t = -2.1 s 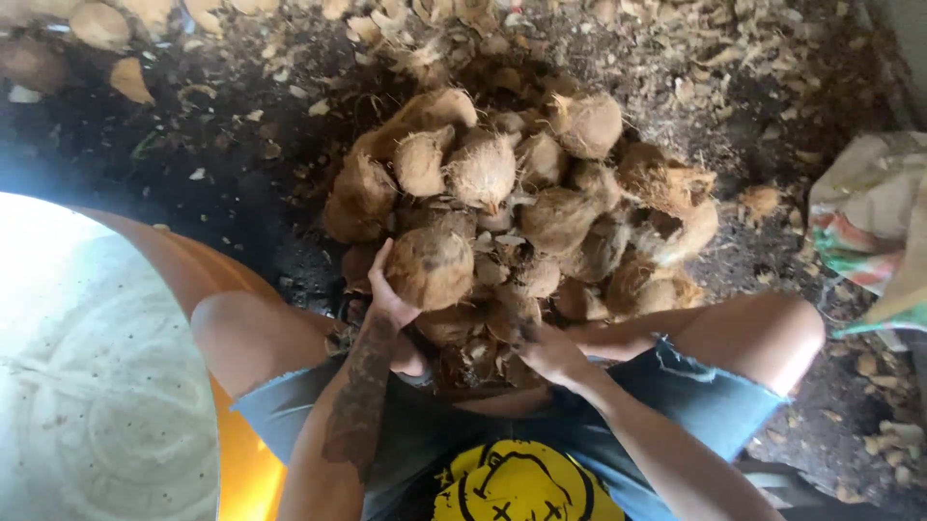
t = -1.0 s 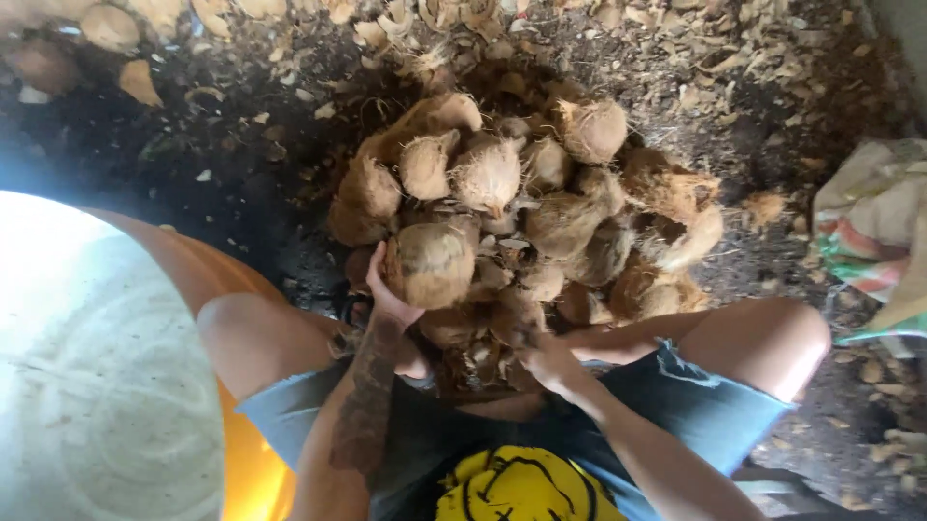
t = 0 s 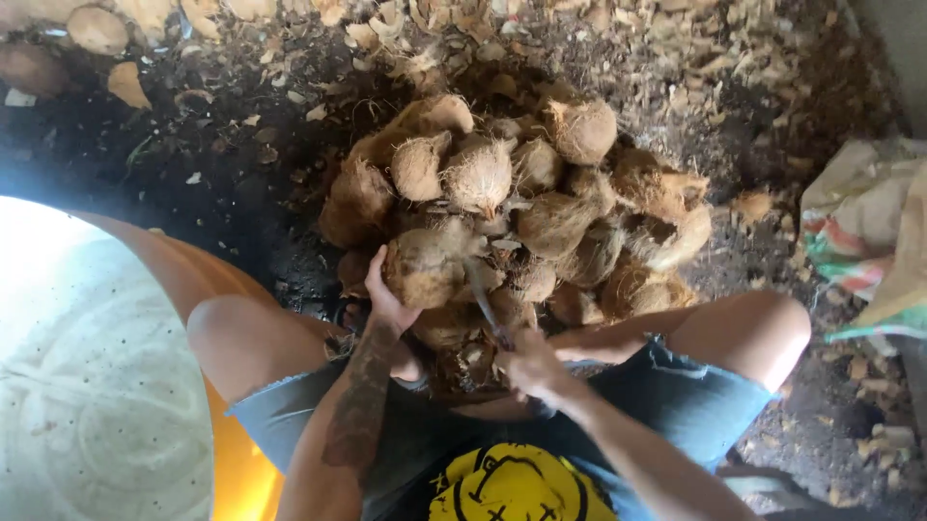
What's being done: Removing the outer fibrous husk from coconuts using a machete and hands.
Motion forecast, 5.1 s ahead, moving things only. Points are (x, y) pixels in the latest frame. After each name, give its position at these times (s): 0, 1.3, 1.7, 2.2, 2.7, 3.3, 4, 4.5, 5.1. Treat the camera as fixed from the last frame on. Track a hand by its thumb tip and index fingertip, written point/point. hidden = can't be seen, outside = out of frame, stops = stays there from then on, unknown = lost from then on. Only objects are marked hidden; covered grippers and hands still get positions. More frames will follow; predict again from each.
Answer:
machete with purple-trimmed handle: (482, 300) (510, 299) (474, 298) (490, 293) (593, 258) (569, 247) (599, 300) (596, 275) (586, 304)
left hand: (382, 245)/(412, 238) (381, 246)/(411, 237) (384, 247)/(412, 242) (389, 245)/(416, 240) (408, 246)/(430, 247) (372, 234)/(406, 227) (396, 243)/(419, 247) stops
right hand: (505, 353)/(501, 363) (515, 357)/(518, 362) (487, 369)/(502, 359) (492, 360)/(514, 351) (512, 337)/(516, 353) (525, 336)/(526, 350) (512, 341)/(508, 345) (515, 339)/(524, 339) (511, 343)/(510, 347)

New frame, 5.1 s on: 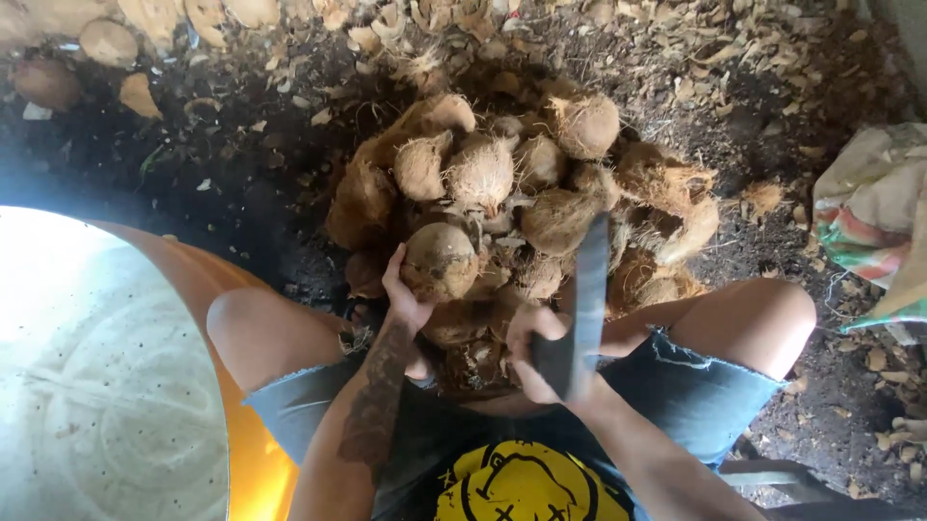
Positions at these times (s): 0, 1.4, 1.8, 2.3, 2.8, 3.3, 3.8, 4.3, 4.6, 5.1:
round brown coconut: (440, 262) (417, 252) (426, 252) (423, 250) (432, 249) (442, 258) (423, 257) (438, 260) (442, 269) (431, 256)
machete with purple-trimmed handle: (589, 297) (515, 297) (475, 284) (532, 303) (535, 249) (504, 274) (526, 287) (518, 315) (581, 250) (519, 261)
left hand: (402, 237)/(426, 242) (366, 238)/(402, 224) (389, 224)/(412, 232) (378, 234)/(410, 230) (389, 233)/(421, 227) (406, 239)/(435, 234) (363, 243)/(401, 229) (400, 236)/(430, 231) (405, 241)/(435, 241) (377, 227)/(420, 224)
right hand: (515, 337)/(514, 341) (512, 351)/(515, 359) (488, 343)/(492, 319) (490, 345)/(494, 340) (522, 316)/(519, 317) (511, 339)/(520, 354) (525, 346)/(535, 361) (523, 357)/(525, 350) (532, 322)/(524, 328) (521, 332)/(528, 347)

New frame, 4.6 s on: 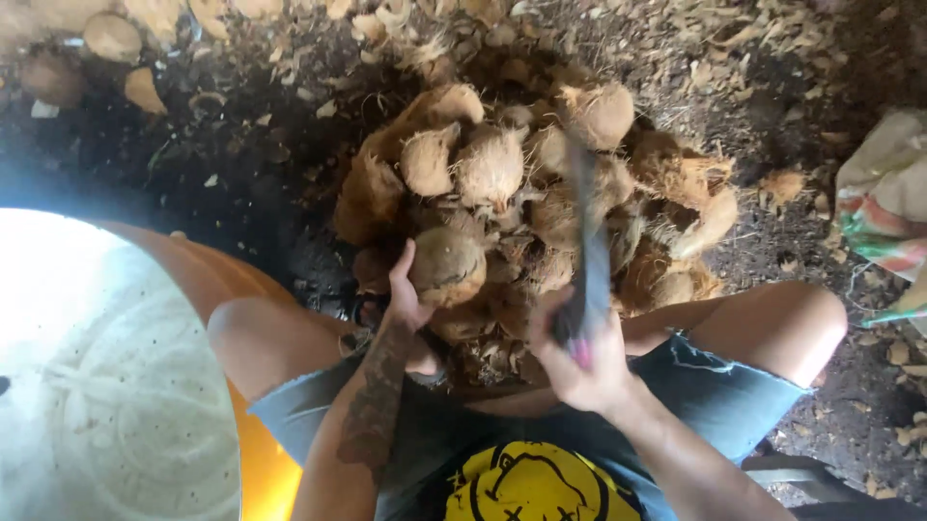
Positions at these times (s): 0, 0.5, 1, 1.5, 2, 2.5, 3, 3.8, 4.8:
round brown coconut: (448, 266) (437, 253) (434, 257) (427, 259) (443, 268) (430, 258) (445, 263) (436, 259) (444, 271)
machete with purple-trimmed handle: (591, 249) (527, 260) (517, 271) (535, 294) (500, 300) (496, 300) (587, 255) (498, 295) (608, 257)
left hand: (410, 239)/(440, 238) (381, 225)/(424, 220) (383, 233)/(424, 228) (376, 231)/(419, 224) (412, 233)/(438, 240) (385, 240)/(422, 236) (409, 236)/(436, 239) (398, 237)/(430, 236) (407, 240)/(432, 241)
right hand: (541, 324)/(533, 330) (529, 332)/(536, 347) (519, 339)/(530, 355) (528, 348)/(537, 364) (515, 360)/(520, 351) (502, 363)/(513, 357) (525, 355)/(533, 361) (498, 352)/(509, 348) (533, 332)/(535, 339)

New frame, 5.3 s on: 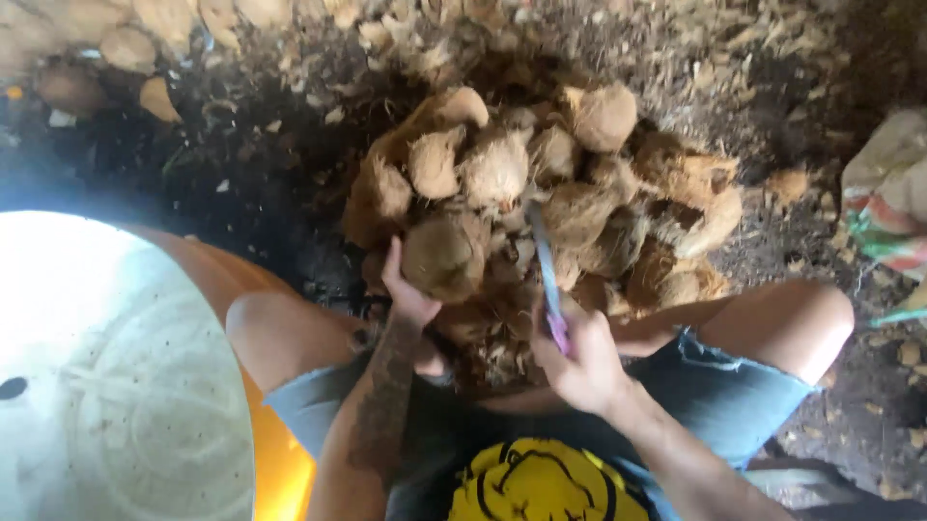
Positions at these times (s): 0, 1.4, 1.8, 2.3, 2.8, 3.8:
machete with purple-trimmed handle: (546, 268) (533, 306) (613, 253) (533, 244) (524, 289) (511, 298)
left hand: (393, 230)/(429, 220) (414, 239)/(443, 244) (415, 235)/(447, 236) (376, 224)/(428, 214) (398, 233)/(433, 227) (408, 238)/(439, 240)
right hand: (539, 337)/(538, 342) (584, 311)/(553, 360) (538, 353)/(548, 360) (534, 339)/(540, 353) (524, 351)/(525, 365) (520, 341)/(521, 345)

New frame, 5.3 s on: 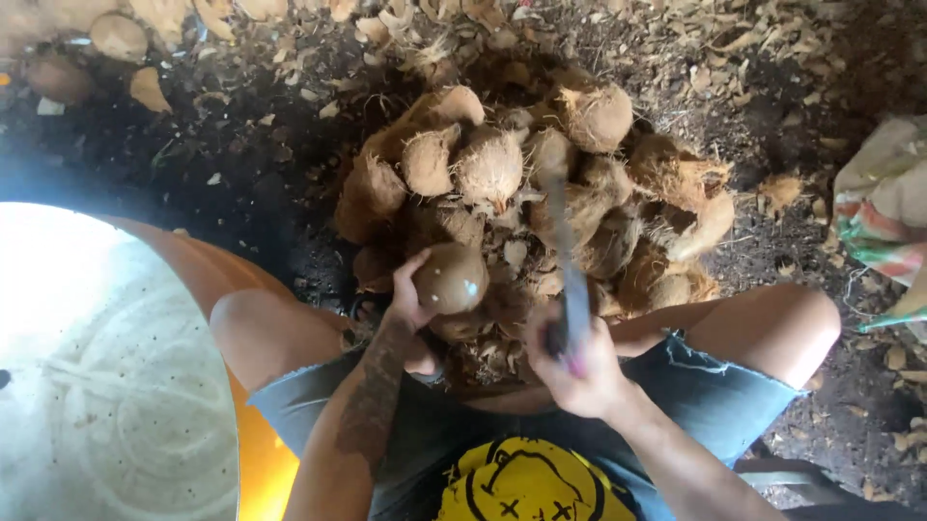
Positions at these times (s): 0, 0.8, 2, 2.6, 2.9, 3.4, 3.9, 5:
machete with purple-trimmed handle: (566, 260) (517, 318) (518, 294) (545, 263) (490, 296) (670, 362) (648, 252) (533, 265)
left hand: (427, 247)/(443, 251) (436, 256)/(441, 243) (444, 255)/(449, 232) (430, 241)/(445, 238) (420, 241)/(439, 245) (424, 242)/(440, 249) (409, 250)/(445, 248) (389, 236)/(424, 228)
right hand: (530, 346)/(535, 348) (546, 360)/(546, 362) (537, 373)/(544, 370) (541, 371)/(549, 381) (526, 357)/(519, 346) (516, 346)/(516, 344) (546, 349)/(561, 357) (520, 338)/(516, 345)

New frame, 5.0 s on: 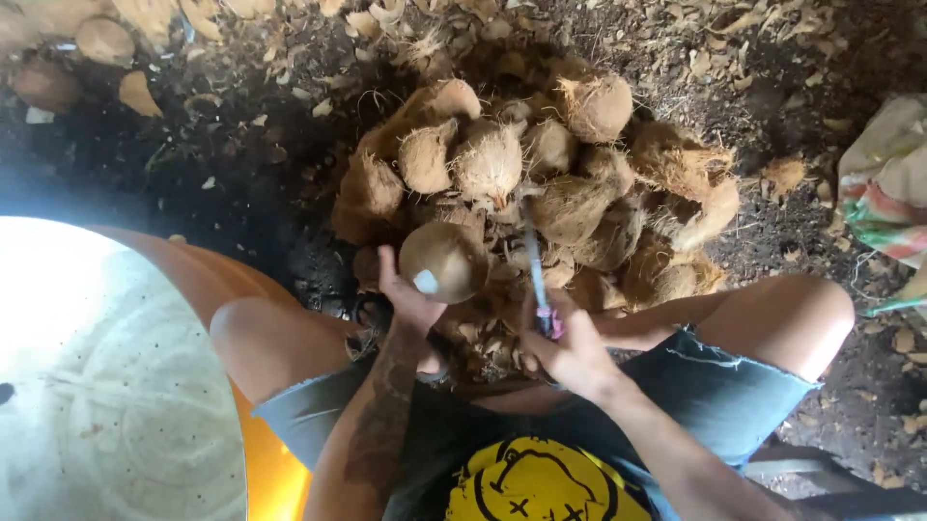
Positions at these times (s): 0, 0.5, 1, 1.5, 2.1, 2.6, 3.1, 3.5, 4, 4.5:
machete with purple-trimmed handle: (535, 263) (511, 298) (495, 289) (517, 291) (475, 282) (509, 302) (497, 284) (502, 277) (510, 273) (483, 296)
left hand: (388, 236)/(424, 227) (410, 245)/(435, 242) (416, 242)/(442, 244) (404, 236)/(441, 237) (413, 239)/(437, 237) (399, 242)/(423, 243) (395, 236)/(428, 234) (407, 233)/(437, 235) (390, 230)/(426, 227) (404, 240)/(432, 238)
right hand: (523, 337)/(519, 345) (538, 359)/(522, 341) (518, 351)/(512, 315) (524, 351)/(521, 332) (498, 326)/(513, 327) (517, 314)/(515, 345) (503, 332)/(496, 321) (507, 332)/(509, 331) (512, 321)/(512, 320) (493, 336)/(499, 334)

